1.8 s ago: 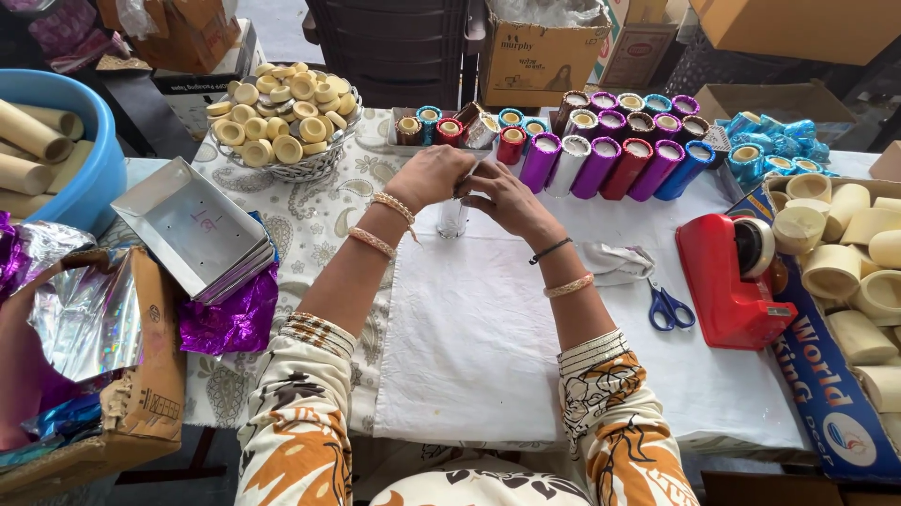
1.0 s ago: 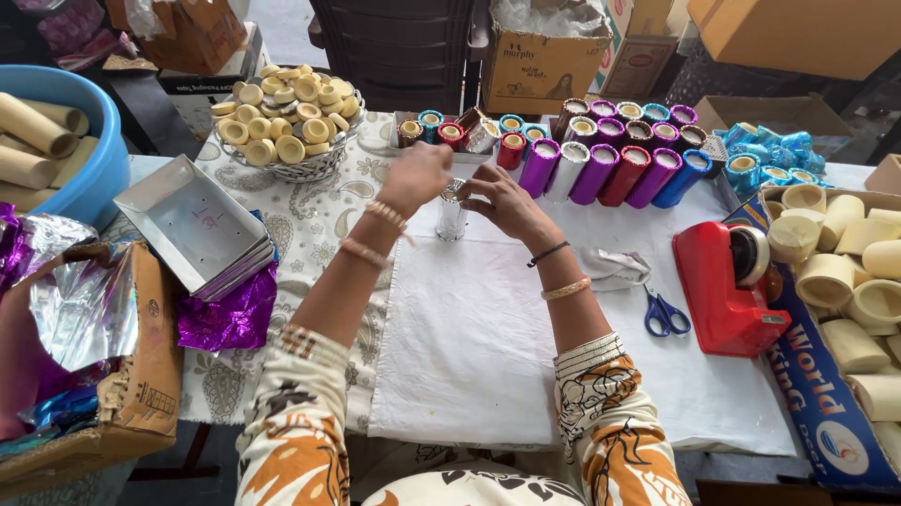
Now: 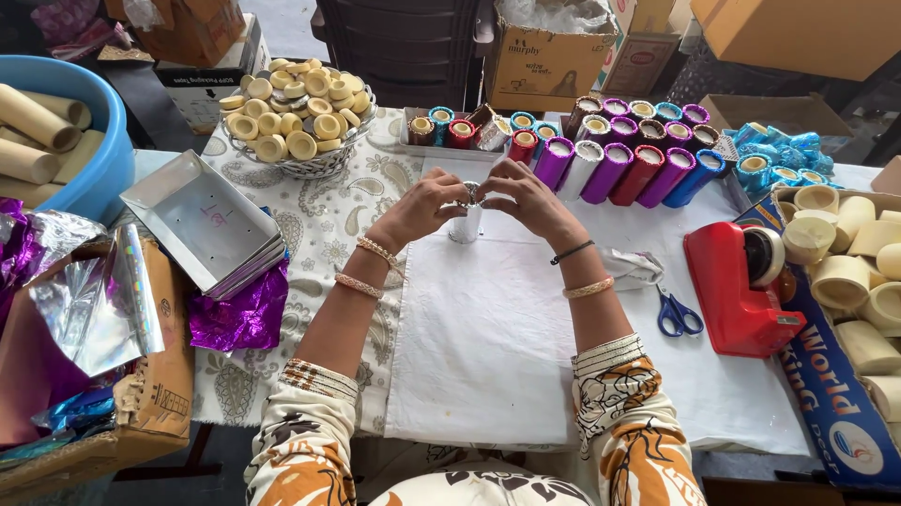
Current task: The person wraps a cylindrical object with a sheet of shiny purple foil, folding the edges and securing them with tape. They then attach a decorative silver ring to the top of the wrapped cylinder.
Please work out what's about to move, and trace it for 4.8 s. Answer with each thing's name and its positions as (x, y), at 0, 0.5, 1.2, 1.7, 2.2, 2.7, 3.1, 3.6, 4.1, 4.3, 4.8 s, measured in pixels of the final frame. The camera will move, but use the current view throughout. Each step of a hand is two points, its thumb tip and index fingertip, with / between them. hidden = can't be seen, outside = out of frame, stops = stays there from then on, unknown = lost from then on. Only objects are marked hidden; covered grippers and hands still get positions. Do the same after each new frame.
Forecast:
silver foil-wrapped cylinder: (466, 216) (465, 217) (466, 217) (469, 220) (468, 218) (472, 213) (483, 203) stops
left hand: (468, 215)/(470, 203) (465, 213)/(466, 198) (470, 215)/(471, 204) (472, 212)/(475, 203) (471, 210)/(476, 200) (469, 200)/(479, 191) (483, 196)/(481, 187) (488, 208)/(487, 174) (491, 206)/(487, 174) (492, 197)/(487, 184) (490, 197)/(493, 185)
right hand: (481, 207)/(477, 195) (480, 212)/(474, 195) (483, 210)/(477, 199) (476, 190)/(477, 183) (479, 186)/(489, 183) (480, 180)/(490, 176) (507, 164)/(505, 166) (500, 199)/(497, 188) (504, 200)/(497, 173) (503, 198)/(497, 185) (500, 196)/(494, 176)

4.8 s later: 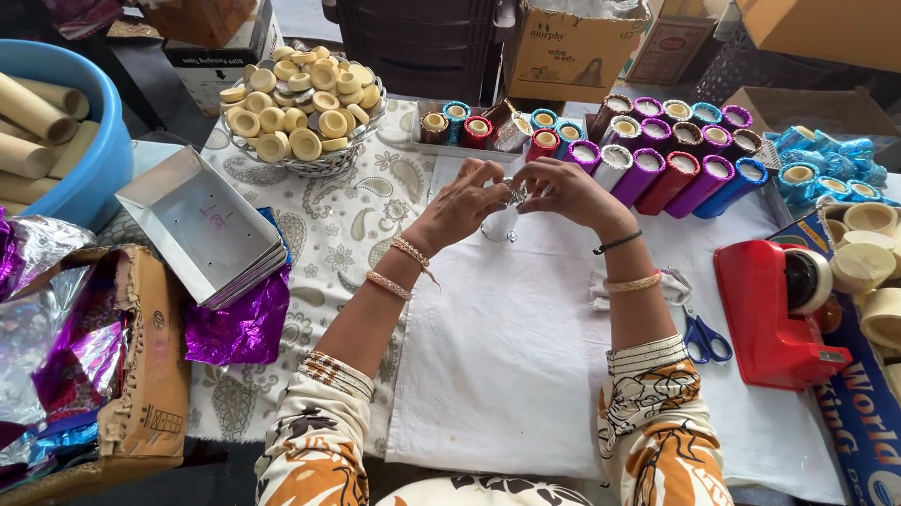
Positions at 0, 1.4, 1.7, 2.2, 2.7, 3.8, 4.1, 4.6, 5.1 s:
left hand: (507, 209)/(510, 197) (513, 211)/(507, 197) (498, 176)/(501, 169) (502, 176)/(506, 174) (500, 184)/(501, 174) (508, 214)/(510, 202) (509, 215)/(508, 203) (510, 216)/(511, 206) (499, 177)/(500, 169)
right hand: (517, 209)/(511, 186) (514, 179)/(519, 180) (511, 182)/(520, 181) (518, 177)/(516, 178) (505, 191)/(514, 176) (517, 214)/(515, 198) (518, 209)/(517, 199) (519, 217)/(523, 202) (529, 182)/(525, 174)

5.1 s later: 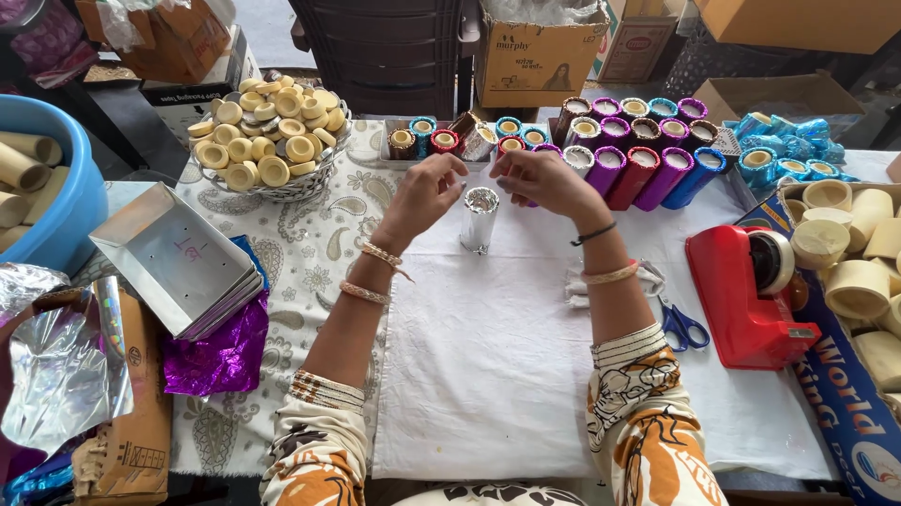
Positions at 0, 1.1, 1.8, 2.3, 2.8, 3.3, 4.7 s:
left hand: (466, 185)/(467, 177) (467, 218)/(470, 206) (471, 205)/(479, 200) (474, 207)/(477, 202) (464, 192)/(476, 185) (495, 219)/(491, 198) (502, 220)/(492, 207)
right hand: (494, 188)/(491, 180) (485, 199)/(492, 193) (482, 197)/(492, 194) (487, 182)/(494, 180) (491, 223)/(493, 202) (503, 223)/(499, 204) (502, 218)/(503, 205)

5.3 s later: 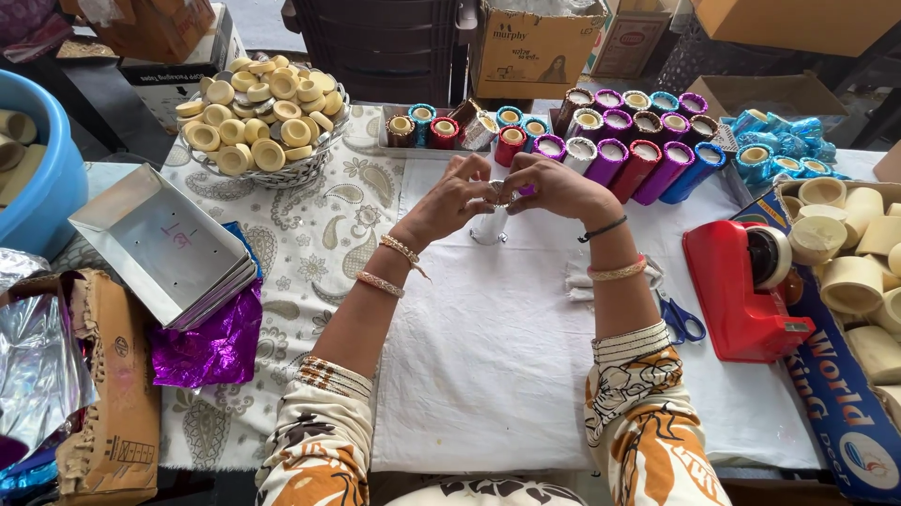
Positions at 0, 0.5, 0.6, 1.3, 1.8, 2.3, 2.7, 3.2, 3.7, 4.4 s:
right hand: (507, 217)/(498, 200) (505, 215)/(501, 201) (507, 217)/(502, 201) (499, 192)/(498, 183) (509, 179)/(505, 181) (500, 190)/(511, 183) (513, 205)/(512, 192) (510, 219)/(511, 201) (509, 218)/(510, 200) (510, 213)/(504, 186)

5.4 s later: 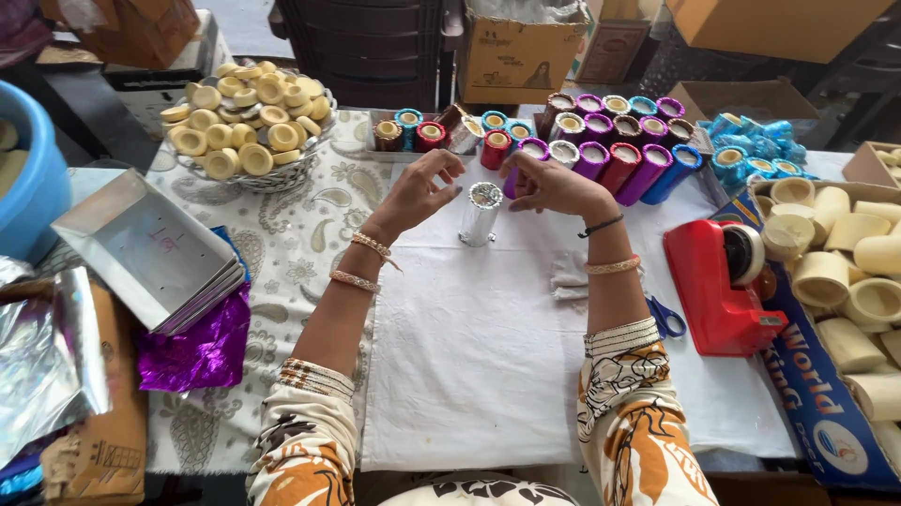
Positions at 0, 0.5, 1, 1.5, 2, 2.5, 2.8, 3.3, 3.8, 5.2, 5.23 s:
silver foil-wrapped cylinder: (480, 215) (480, 215) (480, 215) (470, 214) (457, 174) (470, 208) (475, 210) stops
left hand: (462, 192)/(462, 171) (380, 139)/(375, 140) (237, 118)/(234, 119) (487, 226)/(482, 175) (449, 176)/(432, 157) (474, 228)/(474, 178) (480, 217)/(481, 177) (482, 201)/(472, 175) (485, 203)/(480, 176) (488, 189)/(479, 176) (488, 189)/(479, 170)
right hand: (507, 210)/(504, 177) (486, 238)/(492, 228) (483, 235)/(487, 228) (486, 232)/(488, 222) (487, 198)/(473, 171) (486, 203)/(477, 164) (494, 201)/(484, 166) (490, 189)/(490, 178) (487, 187)/(485, 175) (486, 182)/(486, 155) (486, 183)/(486, 156)

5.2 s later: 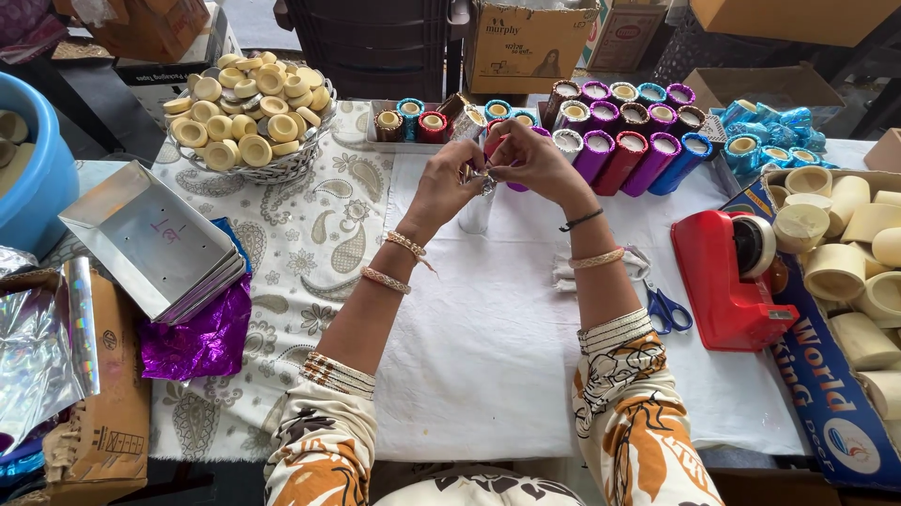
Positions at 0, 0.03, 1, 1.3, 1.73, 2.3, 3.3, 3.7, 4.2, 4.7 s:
left hand: (489, 180)/(480, 166) (488, 179)/(479, 160) (488, 180)/(484, 158) (490, 179)/(488, 165) (487, 180)/(484, 170) (475, 170)/(478, 159) (487, 169)/(455, 166) (482, 164)/(470, 165) (466, 192)/(464, 177) (472, 211)/(467, 168)

